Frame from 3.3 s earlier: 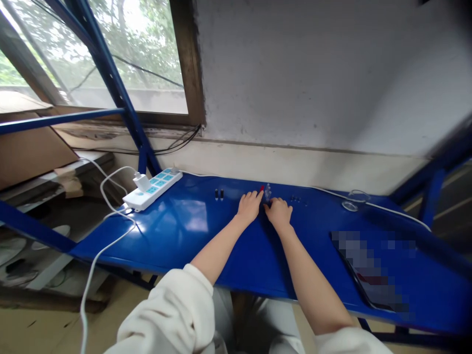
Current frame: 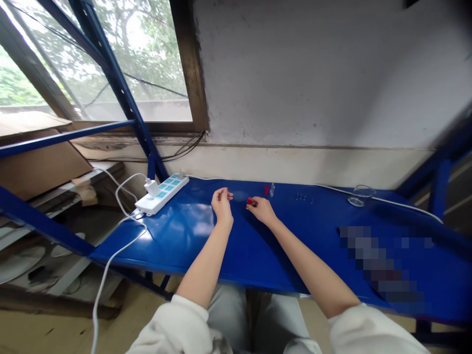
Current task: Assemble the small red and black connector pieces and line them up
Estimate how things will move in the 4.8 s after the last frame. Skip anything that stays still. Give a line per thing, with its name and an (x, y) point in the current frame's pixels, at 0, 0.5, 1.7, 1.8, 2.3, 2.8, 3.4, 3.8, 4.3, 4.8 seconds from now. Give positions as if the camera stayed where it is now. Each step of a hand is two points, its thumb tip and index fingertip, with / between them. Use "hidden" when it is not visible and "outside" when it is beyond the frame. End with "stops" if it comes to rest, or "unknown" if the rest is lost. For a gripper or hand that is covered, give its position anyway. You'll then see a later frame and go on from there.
red connector piece: (249, 202) (236, 196) stops
red connector piece: (266, 192) (266, 192) (267, 192) (266, 191) (260, 202) (254, 198) (255, 199) (261, 201) (257, 204) (265, 207)
clear plastic sleeve: (272, 192) (272, 192) (272, 192) (272, 192) (272, 194) (267, 196) (265, 197) (264, 201) (259, 204) hidden
left hand: (226, 189)/(227, 189) (222, 193)/(223, 191) (265, 195)/(269, 191) (264, 194)/(267, 191) (258, 202)/(257, 201) (251, 199)/(249, 198) (250, 199)/(249, 199) (257, 200)/(256, 199) (256, 198)/(256, 194) (263, 206)/(266, 205)
right hand: (249, 206)/(248, 206) (235, 201)/(235, 201) (271, 204)/(271, 198) (270, 204)/(270, 197) (267, 201)/(268, 195) (271, 199)/(269, 198) (272, 194)/(273, 197) (267, 196)/(268, 199) (257, 207)/(257, 205) (263, 208)/(262, 209)

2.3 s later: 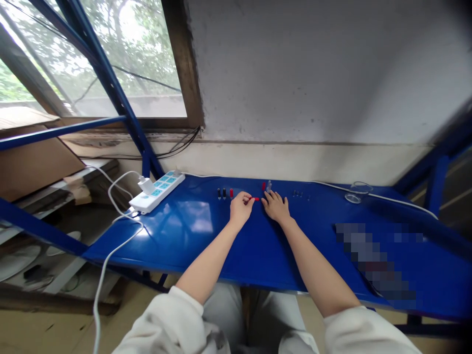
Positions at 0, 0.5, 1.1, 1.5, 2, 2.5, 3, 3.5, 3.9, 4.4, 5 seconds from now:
red connector piece: (255, 200) (249, 196) (250, 196) (255, 198) (252, 201) (260, 205) (244, 193) (237, 194) stops
red connector piece: (263, 187) (263, 187) (263, 187) (263, 187) (263, 187) (263, 187) (263, 187) (263, 187) (263, 187) (261, 186) (260, 206)
clear plastic sleeve: (268, 191) (262, 194) (261, 194) (259, 198) (254, 202) hidden hidden hidden hidden hidden hidden
left hand: (254, 199)/(252, 199) (246, 196)/(244, 196) (245, 197)/(244, 196) (252, 197)/(251, 196) (251, 196)/(251, 192) (258, 203)/(261, 202) (216, 184)/(221, 187) (221, 185)/(225, 188) (261, 205)/(260, 211) (260, 210)/(261, 216) (258, 209)/(264, 204)
right hand: (263, 198)/(264, 192) (266, 196)/(265, 196) (267, 191)/(268, 194) (262, 194)/(263, 196) (252, 204)/(252, 203) (258, 205)/(258, 206) (243, 197)/(244, 198) (237, 201)/(239, 198) (266, 195)/(269, 198) (260, 189)/(262, 189) (262, 210)/(262, 212)

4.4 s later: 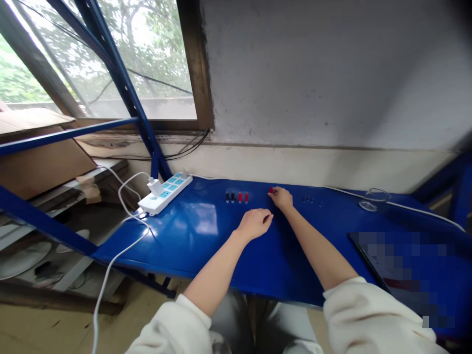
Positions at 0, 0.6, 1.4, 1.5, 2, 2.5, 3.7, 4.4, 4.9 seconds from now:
red connector piece: (271, 191) (272, 212) (269, 205) (269, 205) (273, 208) (272, 201) (255, 199) stops
clear plastic sleeve: (275, 191) (275, 196) (276, 206) (276, 205) hidden hidden hidden hidden hidden
left hand: (272, 216)/(272, 222) (270, 215)/(275, 210) (268, 206)/(268, 201) (268, 206)/(268, 202) (272, 211)/(272, 209) (247, 194)/(250, 195) (257, 208)/(260, 211) (255, 205)/(255, 190) (255, 203)/(256, 194)
right hand: (270, 193)/(272, 193) (273, 216)/(272, 218) (273, 207)/(273, 210) (273, 208)/(272, 209) (276, 209)/(269, 202) (269, 205)/(269, 204) (270, 209)/(269, 210) stops

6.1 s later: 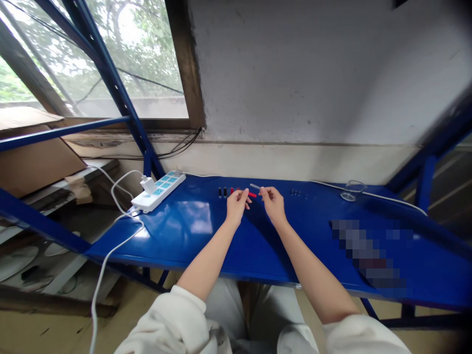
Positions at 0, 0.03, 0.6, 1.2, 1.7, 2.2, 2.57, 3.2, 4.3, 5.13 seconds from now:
red connector piece: (238, 191) (238, 191) (238, 191) (238, 191) (238, 191) (238, 191) (242, 192) (248, 195) (244, 193) (250, 202)
red connector piece: (252, 195) (252, 195) (254, 199) (266, 193) (269, 183) stops
clear plastic sleeve: hidden hidden hidden hidden hidden hidden hidden hidden (254, 190) (253, 199)
clear plastic sleeve: (255, 187) (254, 188) (254, 197) (269, 195) (272, 184) stops
left hand: (247, 189)/(249, 196) (248, 189)/(249, 196) (251, 192)/(250, 199) (255, 204)/(257, 205) (259, 208)/(262, 211) (261, 208)/(264, 211) (245, 201)/(238, 185) (247, 195)/(248, 194) (240, 189)/(243, 195) (248, 193)/(253, 202)
right hand: (264, 189)/(261, 194) (262, 190)/(259, 194) (249, 203)/(252, 206) (264, 195)/(265, 198) (268, 186)/(268, 187) (268, 189)/(268, 188) (269, 191)/(270, 189) (257, 197)/(259, 203) (264, 190)/(259, 197) (252, 202)/(252, 204)

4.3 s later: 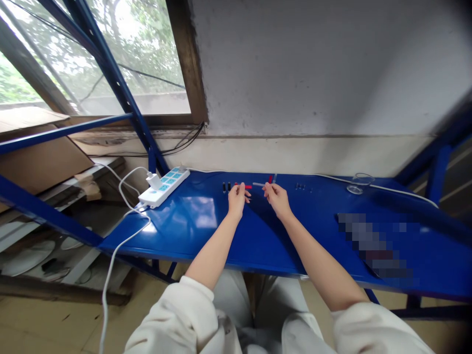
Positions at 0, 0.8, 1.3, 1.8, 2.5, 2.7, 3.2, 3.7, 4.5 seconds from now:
red connector piece: (236, 184) (236, 184) (236, 184) (236, 184) (236, 184) (236, 184) (236, 184) (246, 187) (262, 191)
red connector piece: (248, 187) (255, 197) (261, 197) (270, 190) (270, 183) stops
clear plastic sleeve: (258, 184) (257, 194) (266, 191) (273, 189) (275, 183) stops
left hand: (244, 183)/(247, 190) (252, 187)/(257, 196) (259, 193)/(264, 194) (257, 194)/(261, 190) (262, 200)/(266, 201) (262, 200)/(266, 201) (249, 195)/(247, 183) (238, 191)/(236, 182) (257, 191)/(257, 192)
right hand: (268, 184)/(263, 192) (256, 196)/(256, 198) (256, 203)/(258, 204) (268, 194)/(272, 196) (270, 184)/(272, 187) (270, 185)/(272, 188) (271, 186)/(275, 188) (272, 186)/(276, 186) (268, 183)/(267, 197)

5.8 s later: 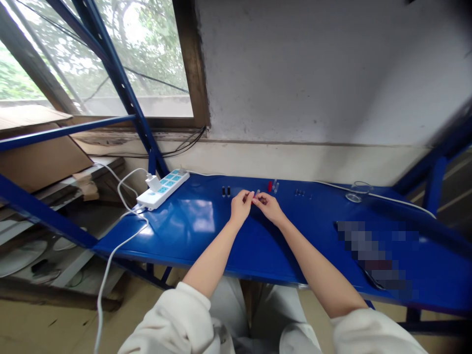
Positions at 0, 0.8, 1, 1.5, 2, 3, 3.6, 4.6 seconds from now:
black connector piece: hidden hidden hidden hidden hidden (238, 194) (234, 190) (251, 193)
red connector piece: (254, 199) (279, 197) (277, 194) (273, 191) stops
clear plastic sleeve: (258, 194) (277, 194) stops
left hand: (253, 193)/(254, 198) (253, 201)/(256, 202) (254, 202)/(257, 203) (256, 203)/(259, 204) (253, 202)/(256, 200) (237, 199)/(237, 191) (238, 195)/(240, 191) (254, 193)/(253, 192)
right hand: (254, 200)/(255, 201) (275, 197)/(276, 199) (273, 196)/(274, 199) (270, 193)/(271, 196) (275, 194)/(278, 196) (258, 202)/(263, 209) (256, 204)/(260, 210) (266, 189)/(263, 200)

